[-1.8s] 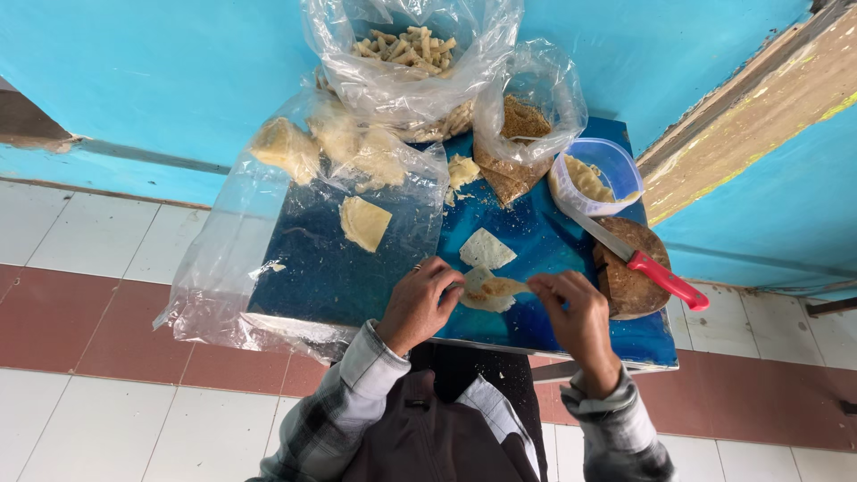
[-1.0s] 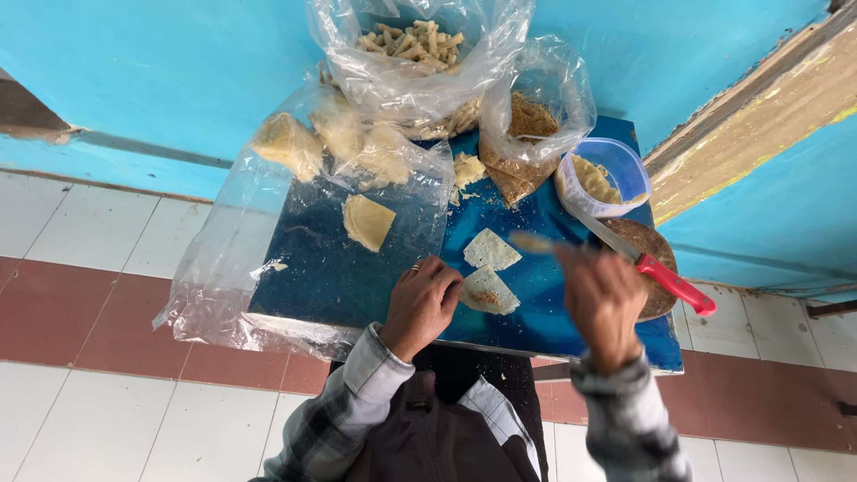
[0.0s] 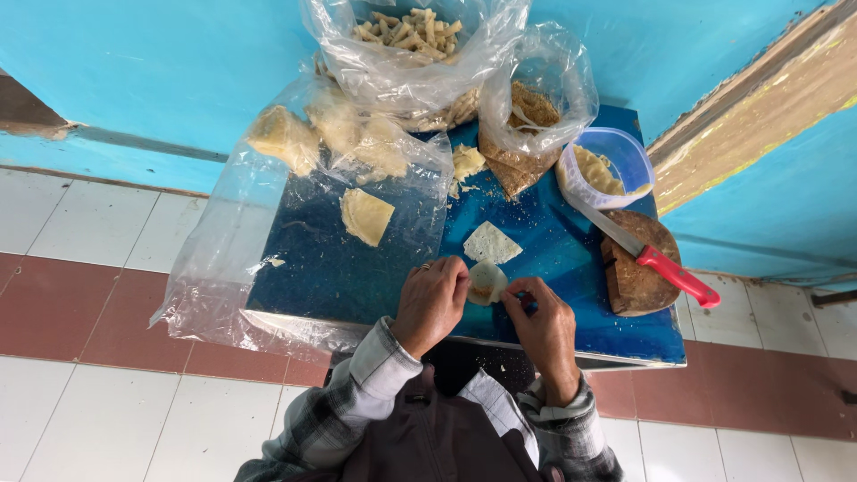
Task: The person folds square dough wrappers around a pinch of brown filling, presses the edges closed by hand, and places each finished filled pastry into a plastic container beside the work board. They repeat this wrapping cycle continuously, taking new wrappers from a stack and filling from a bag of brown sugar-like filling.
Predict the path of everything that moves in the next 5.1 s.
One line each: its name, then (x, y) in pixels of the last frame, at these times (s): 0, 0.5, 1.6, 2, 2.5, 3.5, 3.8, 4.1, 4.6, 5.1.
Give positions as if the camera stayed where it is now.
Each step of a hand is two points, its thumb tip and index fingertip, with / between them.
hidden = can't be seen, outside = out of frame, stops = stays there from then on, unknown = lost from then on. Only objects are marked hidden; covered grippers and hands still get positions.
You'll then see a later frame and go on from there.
thin dough wrapper: (485, 284) (487, 283) (484, 276) (485, 274) (484, 284) (485, 286) (487, 281) (487, 281) (496, 296) (558, 39)
left hand: (467, 280)/(460, 278) (476, 290)/(474, 277) (479, 285)/(481, 279) (478, 276)/(478, 265) (479, 298)/(477, 291) (476, 284)/(480, 283) (480, 285)/(482, 279) (478, 288)/(482, 276) (485, 295)/(481, 289) (485, 291)/(487, 265)
right hand: (503, 295)/(511, 288) (500, 296)/(509, 283) (489, 291)/(490, 282) (489, 285)/(489, 277) (487, 296)/(490, 289) (489, 297)/(495, 289) (498, 289)/(496, 278) (501, 291)/(495, 279) (491, 306)/(498, 285) (569, 66)/(572, 19)

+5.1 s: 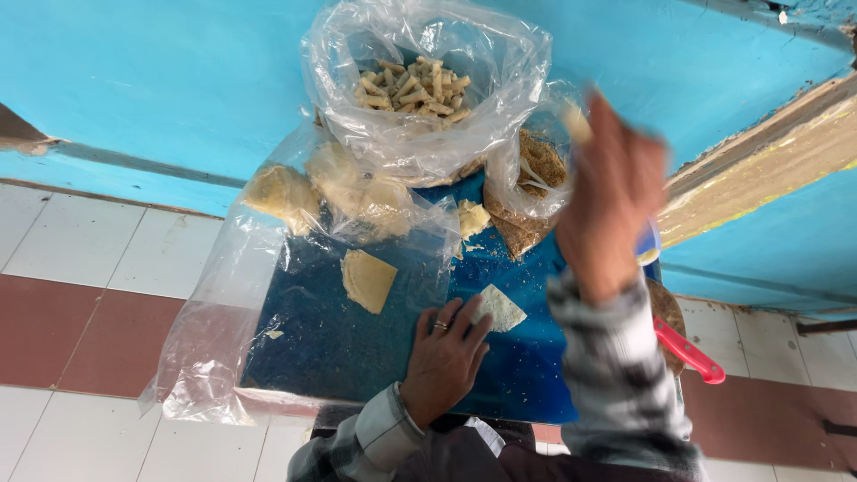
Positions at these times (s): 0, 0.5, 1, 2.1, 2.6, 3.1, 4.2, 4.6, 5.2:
left hand: (485, 347)/(488, 319) (489, 354)/(484, 316) (482, 348)/(482, 322) (483, 349)/(480, 325) (483, 349)/(481, 325) (488, 352)/(484, 328) (487, 360)/(484, 337) stops
right hand: (584, 147)/(592, 106) (544, 244)/(549, 216) (517, 216)/(530, 186) (583, 261)/(596, 259) (527, 317)/(493, 290) (558, 285)/(534, 272) (546, 172)/(542, 178) (539, 176)/(536, 170) (535, 175)/(531, 169)

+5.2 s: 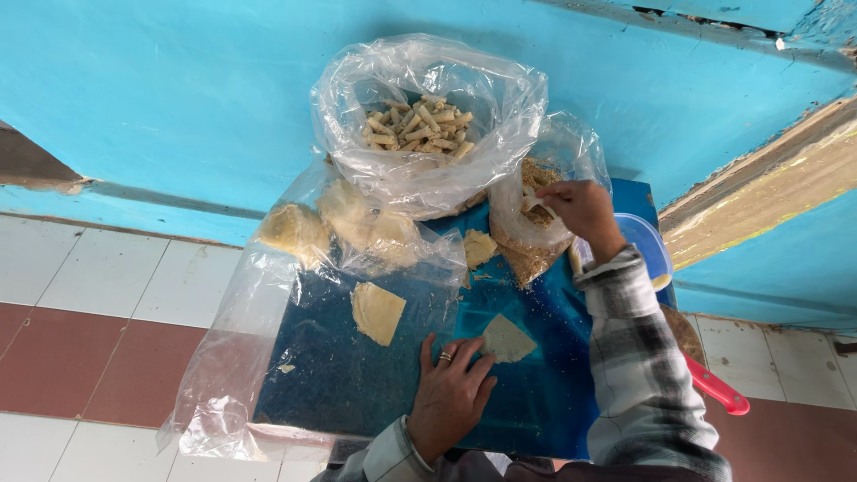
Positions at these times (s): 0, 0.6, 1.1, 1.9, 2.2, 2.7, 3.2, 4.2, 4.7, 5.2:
small spoon: (534, 201) (564, 199) (550, 271) (511, 336) (510, 341) (519, 332) (549, 199) (538, 201) stops
thin dough wrapper: (506, 340) (506, 340) (506, 340) (503, 337) (501, 338) (503, 337) (503, 337) (501, 337) (497, 324) (497, 322)
left hand: (494, 381)/(491, 362) (485, 372)/(482, 356) (486, 371)/(484, 354) (485, 345)/(489, 315) (486, 348)/(488, 319) (473, 348)/(463, 339) (481, 341)/(474, 338) (490, 358)/(499, 342) (489, 337)/(492, 331) (495, 332)/(490, 327)
right hand: (543, 199)/(539, 194) (581, 202)/(577, 193) (575, 283)/(568, 269) (536, 342)/(524, 330) (535, 346)/(524, 333) (543, 336)/(535, 325) (563, 202)/(565, 187) (514, 362)/(516, 338) (500, 337)/(498, 329) (505, 339)/(501, 328)

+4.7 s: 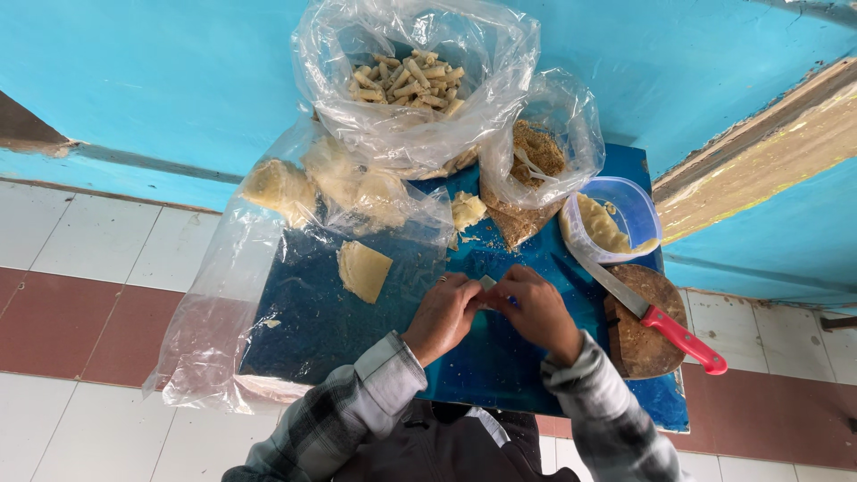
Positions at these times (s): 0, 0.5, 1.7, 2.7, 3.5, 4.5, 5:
thin dough wrapper: (486, 289) (485, 287) (485, 296) (484, 288) (475, 75) hidden hidden
stack of dough wrappers: (364, 270) (364, 270) (364, 270) (364, 270) (380, 262) (492, 284) (491, 294)
left hand: (478, 303)/(481, 297) (484, 299)/(480, 294) (480, 302)/(476, 299) (476, 273)/(476, 271) (378, 272)/(359, 261) (434, 299)/(433, 287) (468, 317)/(472, 291)
right hand: (489, 303)/(488, 296) (494, 305)/(490, 293) (488, 299)/(491, 294) (488, 306)/(492, 279) (489, 125)/(496, 77) (506, 301)/(497, 286) (494, 312)/(496, 301)

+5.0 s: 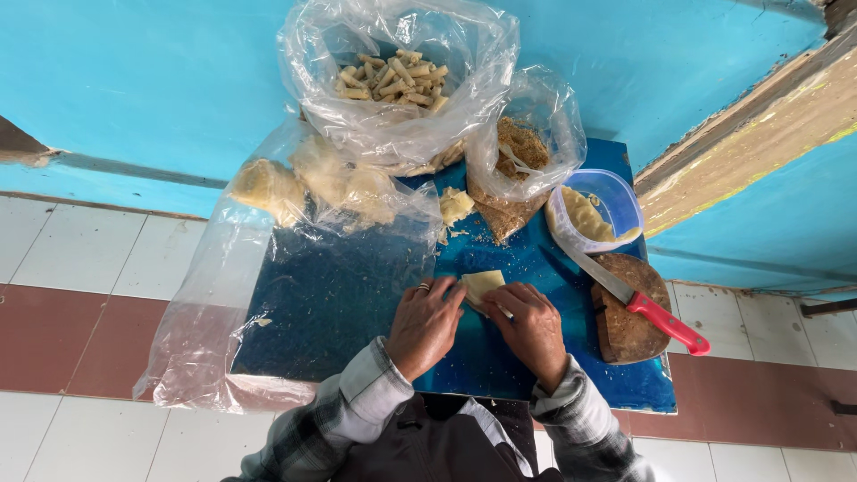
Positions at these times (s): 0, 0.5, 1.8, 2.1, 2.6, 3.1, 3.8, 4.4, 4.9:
stack of dough wrappers: (482, 288) (486, 286) (486, 294) (522, 279) (483, 291) stops
thin dough wrapper: hidden hidden hidden hidden hidden (521, 281) (467, 318) (484, 328) (484, 328)
thin dough wrapper: hidden hidden hidden hidden hidden (476, 286) (448, 257) (500, 308) (483, 307)
left hand: (460, 313)/(463, 287) (473, 293)/(463, 283) (469, 297)/(463, 281) (469, 298)/(468, 286) (484, 297)/(480, 275) (475, 293)/(478, 281) (450, 258)/(450, 250) (495, 310)/(505, 303) (469, 301)/(463, 302)
right hand: (485, 306)/(487, 295) (488, 318)/(486, 306) (500, 296)/(501, 289) (540, 282)/(534, 276) (500, 302)/(500, 294) (545, 281)/(541, 276) (493, 335)/(489, 322) (535, 313)/(508, 299) (492, 304)/(492, 287)

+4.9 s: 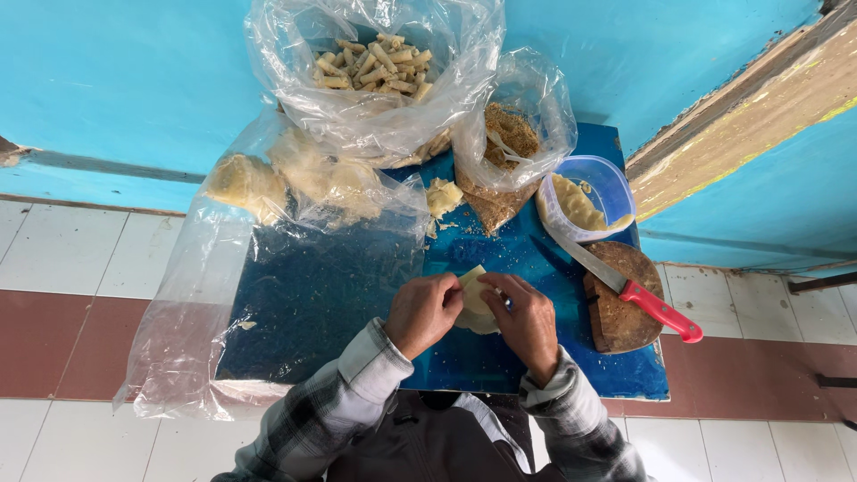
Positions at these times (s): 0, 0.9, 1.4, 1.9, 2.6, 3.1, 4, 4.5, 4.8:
thin dough wrapper: (475, 300) (473, 320) (489, 323) stops
left hand: (461, 294)/(455, 294) (462, 325)/(450, 325) (470, 332)/(466, 310) (478, 342)/(481, 314) (478, 342)/(479, 321) stops
right hand: (484, 295)/(484, 278) (483, 330)/(491, 306) (523, 291)/(520, 278) (618, 212)/(597, 207) (581, 244)/(580, 224) (531, 320)/(490, 301) (535, 304)/(497, 291) (540, 313)/(502, 297) (573, 247)/(584, 232)

